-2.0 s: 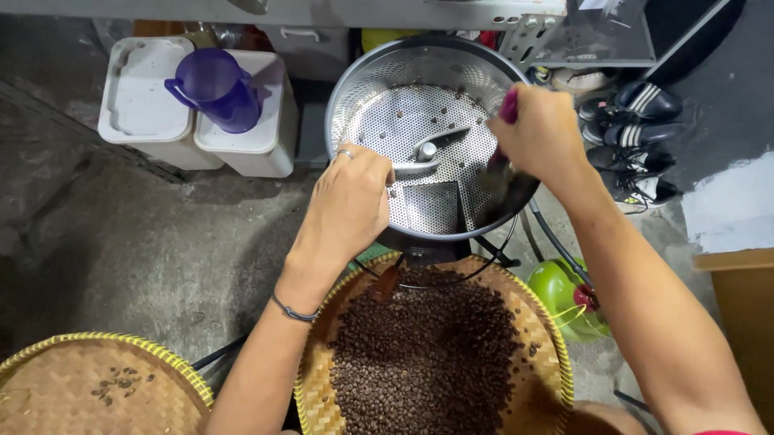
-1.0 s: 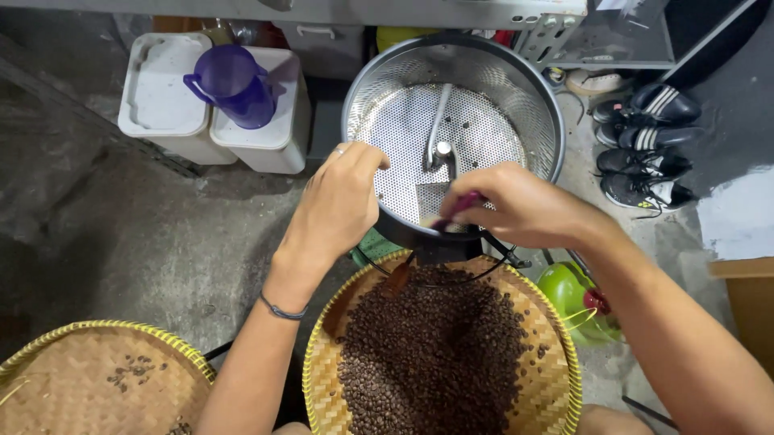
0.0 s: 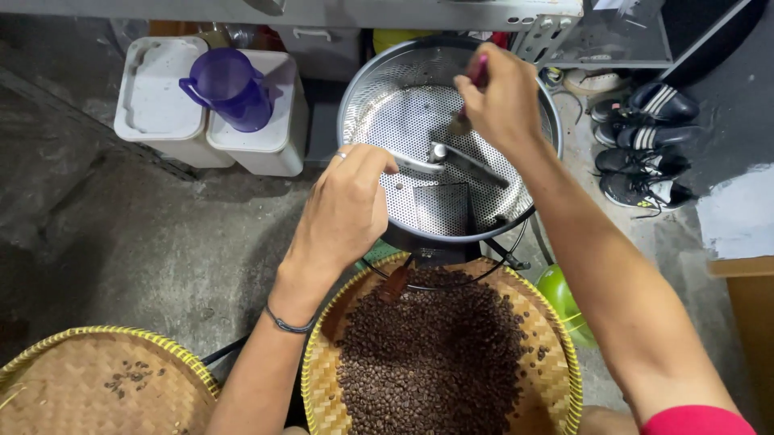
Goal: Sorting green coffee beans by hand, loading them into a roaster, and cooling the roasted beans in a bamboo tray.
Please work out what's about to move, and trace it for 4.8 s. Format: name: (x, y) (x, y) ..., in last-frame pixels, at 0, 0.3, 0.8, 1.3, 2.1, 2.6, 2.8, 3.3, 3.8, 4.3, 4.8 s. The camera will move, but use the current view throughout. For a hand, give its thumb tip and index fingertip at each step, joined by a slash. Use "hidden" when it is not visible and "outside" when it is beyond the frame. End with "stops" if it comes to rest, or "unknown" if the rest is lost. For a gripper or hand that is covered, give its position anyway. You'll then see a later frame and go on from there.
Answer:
pink-handled brush: (472, 91) (379, 137) (521, 158) (467, 78) (452, 144) (436, 193) (503, 161) (506, 158) (417, 112) (430, 194) (571, 289)
left hand: (367, 181)/(391, 172) (337, 160)/(361, 144) (353, 181)/(374, 181) (347, 161)/(371, 153) (356, 169)/(380, 156) (361, 185)/(390, 164) (378, 192)/(396, 177) (387, 197)/(409, 180) (350, 196)/(359, 158) (389, 216)/(400, 193) (445, 320)/(462, 311)
right hand: (461, 81)/(470, 84) (383, 147)/(375, 140) (522, 144)/(520, 147) (462, 69)/(456, 74) (457, 143)/(452, 134) (431, 204)/(436, 202) (503, 135)/(500, 141) (509, 156)/(521, 161) (430, 92)/(438, 98) (422, 204)/(428, 187) (588, 301)/(602, 292)

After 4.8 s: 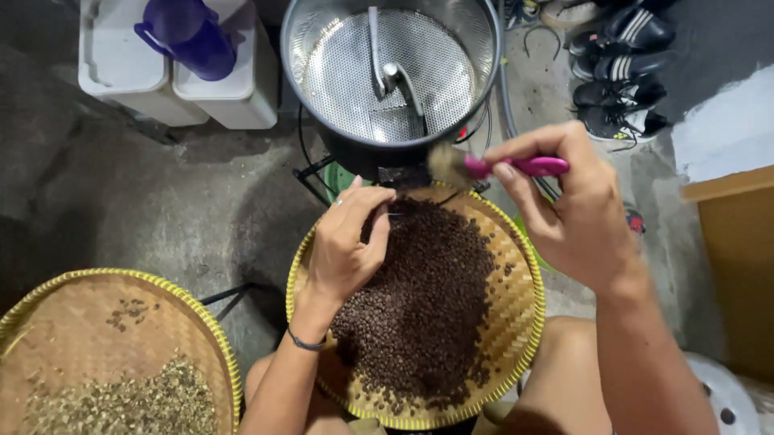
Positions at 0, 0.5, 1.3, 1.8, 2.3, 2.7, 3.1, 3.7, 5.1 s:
pink-handled brush: (493, 167) (535, 250) (515, 271) (503, 268) (502, 163) (468, 161) (476, 166) stops
bamboo tray of roasted beans: (415, 304) (420, 304) (413, 296) (411, 298) (416, 303) (419, 307) (417, 304) (421, 311) (457, 367)
left hand: (386, 208)/(398, 197) (315, 270)/(295, 252) (310, 298)/(286, 265) (320, 299)/(290, 271) (321, 290)/(287, 268) (319, 288)/(288, 269) (315, 288)/(287, 269) (311, 311)/(300, 293) (327, 357)/(321, 339)
right hand: (496, 165)/(506, 153) (519, 254)/(529, 264) (530, 278)/(538, 246) (503, 279)/(515, 266) (497, 172)/(503, 163) (447, 195)/(463, 164) (479, 205)/(507, 182) (541, 285)/(538, 273) (599, 334)/(589, 317)

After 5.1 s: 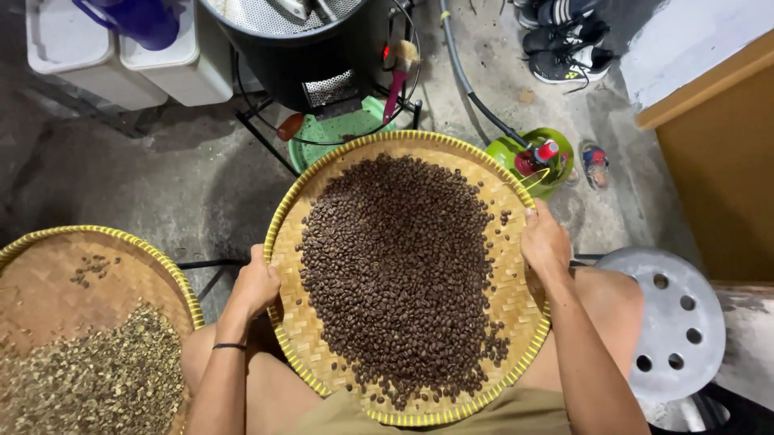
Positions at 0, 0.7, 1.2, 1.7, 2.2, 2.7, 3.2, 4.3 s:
bamboo tray of roasted beans: (409, 277) (471, 251) (616, 299) (632, 297) (650, 304) (644, 305) stops
left hand: (273, 269)/(270, 258) (295, 213)/(303, 207) (487, 174)/(529, 116) (565, 186)/(580, 159) (600, 198)/(639, 168) (636, 267)/(653, 240) (658, 277)/(677, 259) (650, 304)/(683, 290)
right hand: (529, 212)/(523, 203) (671, 190)/(669, 178) outside outside outside (687, 345)/(706, 323) (678, 297)/(697, 283) (656, 319)/(684, 313)

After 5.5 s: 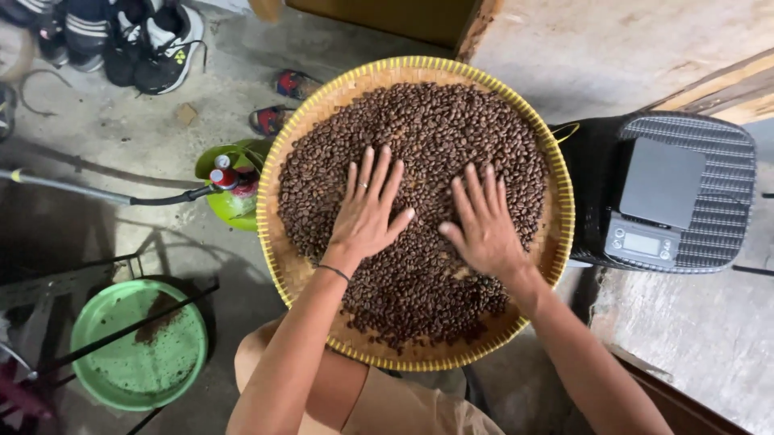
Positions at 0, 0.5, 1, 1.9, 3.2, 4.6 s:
left hand: (414, 210)/(402, 162) (416, 262)/(413, 208) (395, 252)/(383, 209) (388, 247)/(377, 216) outside unknown
right hand: (440, 222)/(452, 177) (438, 254)/(447, 208) (404, 297)/(392, 259) (422, 220)/(424, 212) outside unknown

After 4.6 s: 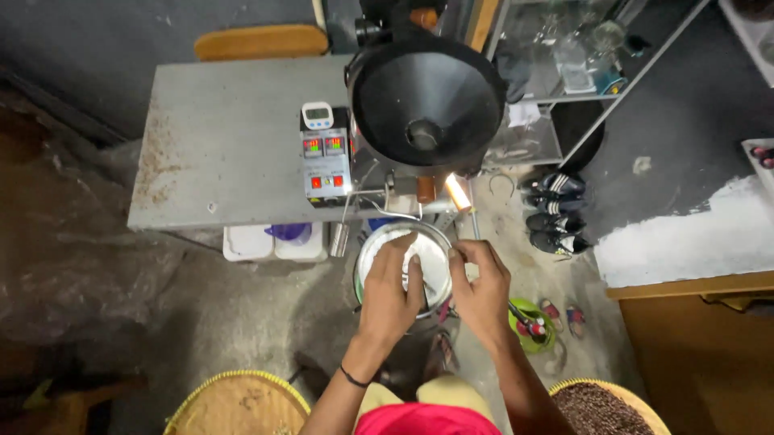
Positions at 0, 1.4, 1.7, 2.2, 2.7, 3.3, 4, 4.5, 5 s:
wooden-handled roaster sample scoop: (457, 192) (449, 211) (451, 213) (455, 216) (463, 229) (464, 235) (455, 217) stops
left hand: (412, 257)/(416, 236) (433, 244)/(438, 214) (432, 248)/(437, 218) (432, 249)/(438, 218) (433, 252)/(436, 221) (434, 256)/(439, 222) (433, 256)/(438, 223) (439, 253)/(441, 223) (450, 255)/(456, 225)
right hand: (456, 249)/(454, 247) (454, 207)/(468, 198) (452, 203)/(462, 211) (463, 214)/(472, 213) (476, 232)/(487, 219) (475, 239)/(484, 228) (464, 209)/(469, 216) (460, 212)/(465, 206) (461, 222)/(473, 211)

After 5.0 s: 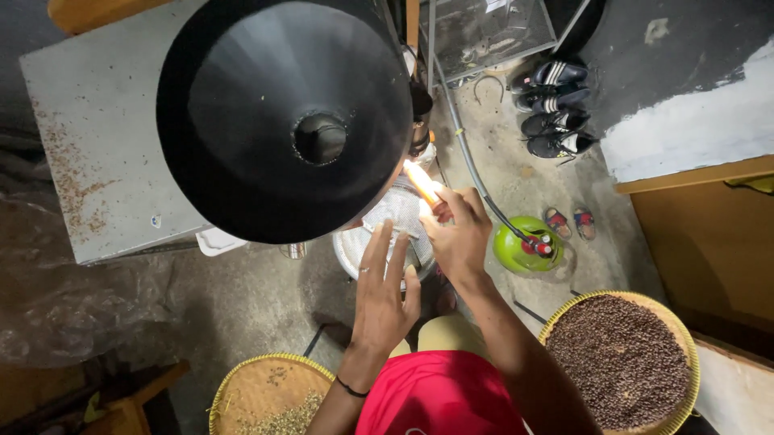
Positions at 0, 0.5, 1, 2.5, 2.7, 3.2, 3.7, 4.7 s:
wooden-handled roaster sample scoop: (424, 187) (430, 200) (431, 201) (413, 180) (412, 178) (409, 176) (404, 172) hidden
left hand: (409, 266)/(408, 232) (425, 251)/(430, 218) (426, 261)/(436, 221) (388, 254)/(380, 219) (388, 263)/(380, 227) (389, 282)/(382, 244) (419, 278)/(416, 279) (553, 251)/(556, 245)
right hand: (423, 206)/(433, 193) (440, 220)/(444, 204) (445, 225)/(446, 209) (407, 195)/(422, 194) (408, 194)/(423, 196) (404, 194)/(420, 192) (431, 267)/(439, 273) (574, 257)/(576, 254)

